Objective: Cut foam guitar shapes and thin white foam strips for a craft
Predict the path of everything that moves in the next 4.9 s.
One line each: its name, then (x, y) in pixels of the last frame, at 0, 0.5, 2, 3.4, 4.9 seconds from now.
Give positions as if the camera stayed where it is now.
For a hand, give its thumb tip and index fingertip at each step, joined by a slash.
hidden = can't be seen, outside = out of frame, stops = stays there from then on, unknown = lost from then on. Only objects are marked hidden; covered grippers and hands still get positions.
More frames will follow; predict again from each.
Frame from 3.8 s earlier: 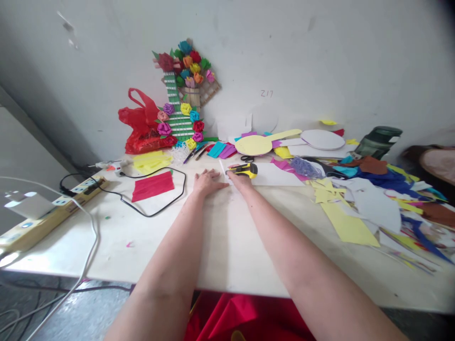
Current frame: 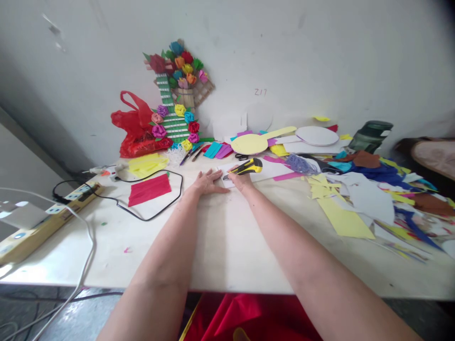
yellow and black utility knife: (245, 168) (246, 169) (248, 172) (253, 172) (255, 172)
left hand: (229, 192)/(224, 172) (229, 193)/(223, 172) (221, 180)/(226, 174) (220, 180)/(225, 174) (214, 183)/(214, 182)

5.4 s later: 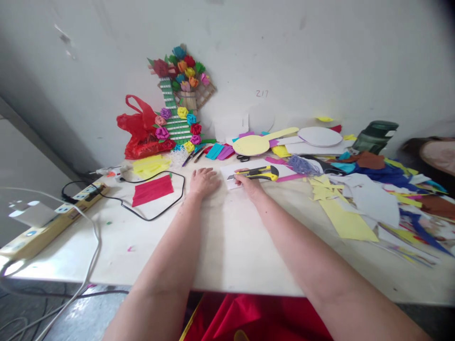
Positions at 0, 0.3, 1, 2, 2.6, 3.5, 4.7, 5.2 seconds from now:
yellow and black utility knife: (256, 173) (257, 174) (248, 162) hidden (239, 160) stops
left hand: (214, 179)/(214, 175) (209, 175)/(210, 170) (226, 185)/(219, 173) (227, 185)/(218, 172) unknown
right hand: (235, 175)/(237, 172) (237, 173)/(238, 170) (231, 164)/(232, 161) unknown

